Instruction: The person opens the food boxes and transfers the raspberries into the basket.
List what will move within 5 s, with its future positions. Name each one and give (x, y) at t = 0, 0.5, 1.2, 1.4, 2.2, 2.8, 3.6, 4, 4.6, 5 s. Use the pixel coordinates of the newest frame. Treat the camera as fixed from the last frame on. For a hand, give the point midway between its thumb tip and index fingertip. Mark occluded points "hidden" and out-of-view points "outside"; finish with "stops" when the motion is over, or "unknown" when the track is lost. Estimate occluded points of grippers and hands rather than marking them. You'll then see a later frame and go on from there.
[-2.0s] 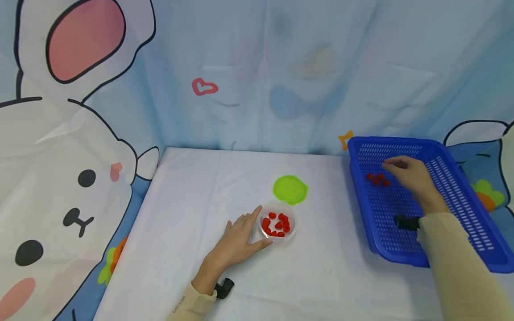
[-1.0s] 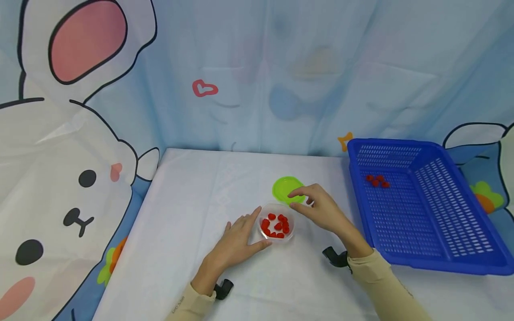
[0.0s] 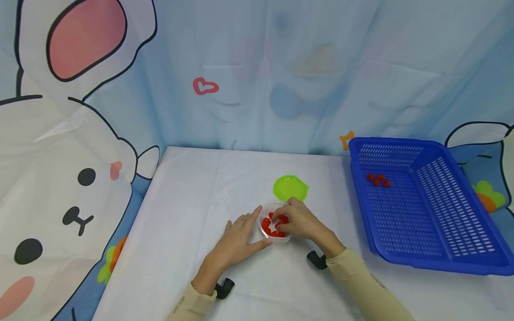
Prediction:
red raspberry: (279, 224) (280, 224) (277, 224) (276, 221) (293, 205) (365, 162) (388, 177) (384, 181) stops
right hand: (289, 224) (292, 225) (288, 224) (289, 221) (306, 205) (374, 163) (402, 174) (397, 175) (379, 157) (344, 171)

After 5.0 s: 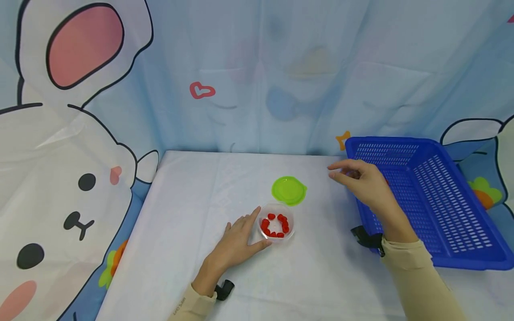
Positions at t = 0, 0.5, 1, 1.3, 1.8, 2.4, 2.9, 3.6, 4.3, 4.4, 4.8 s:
red raspberry: (284, 219) (284, 219) (284, 219) (284, 219) (284, 219) (279, 219) (281, 213) (304, 190) (376, 159) (382, 160) (383, 177)
right hand: (341, 171) (305, 194) (294, 211) (295, 215) (296, 218) (293, 219) (295, 213) (319, 190) (388, 157) (393, 159) (394, 175)

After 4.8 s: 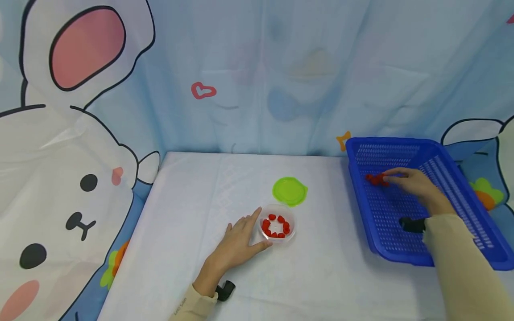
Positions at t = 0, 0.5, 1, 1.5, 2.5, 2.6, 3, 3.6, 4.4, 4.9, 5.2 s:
red raspberry: (384, 177) (381, 187) (382, 191) stops
red raspberry: (265, 226) (265, 226) (265, 226) (265, 226) (265, 226) (265, 226) (265, 226) (266, 226) (272, 216) (278, 212) (282, 206)
right hand: (395, 175) (393, 184) (381, 158) (333, 174) (284, 215) (283, 216) (282, 220) (283, 220) (289, 217) (294, 213) (298, 206)

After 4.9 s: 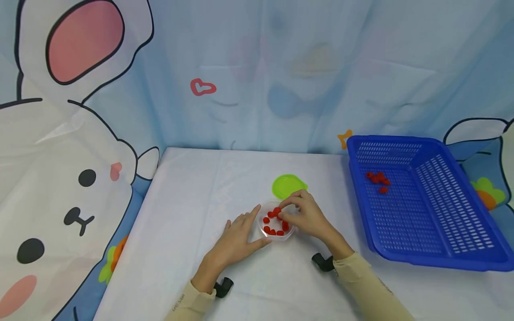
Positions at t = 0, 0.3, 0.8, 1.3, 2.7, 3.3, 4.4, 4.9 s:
red raspberry: (277, 210) (281, 204) (310, 182) (378, 150) (390, 188) hidden (390, 188) (390, 188)
right hand: (293, 211) (297, 205) (328, 182) (392, 152) (410, 181) (364, 172) (293, 216) (283, 221)

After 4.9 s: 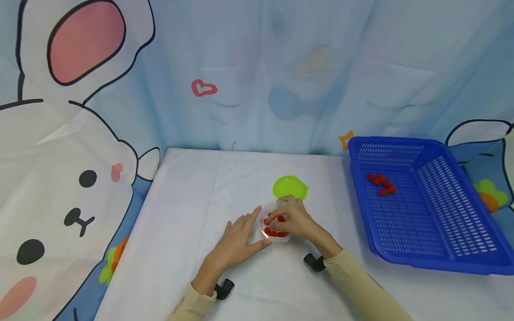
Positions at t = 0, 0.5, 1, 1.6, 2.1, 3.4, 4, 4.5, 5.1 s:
red raspberry: (267, 231) (267, 229) (267, 221) (276, 208) (307, 182) (383, 177) (382, 186) stops
right hand: (284, 222) (282, 225) (282, 218) (292, 206) (323, 182) (395, 174) (400, 172) (376, 166) (332, 190)

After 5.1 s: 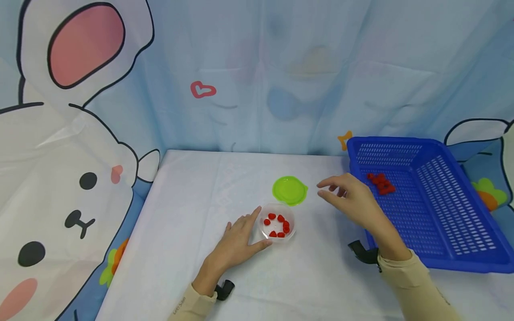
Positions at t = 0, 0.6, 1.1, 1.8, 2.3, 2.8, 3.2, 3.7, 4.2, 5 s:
red raspberry: (281, 235) (281, 235) (281, 235) (281, 235) (278, 232) (278, 223) (288, 208) (326, 182) (381, 166) (390, 184)
right hand: (330, 190) (304, 207) (295, 221) (294, 229) (292, 225) (292, 217) (303, 203) (342, 178) (396, 163) (408, 180)

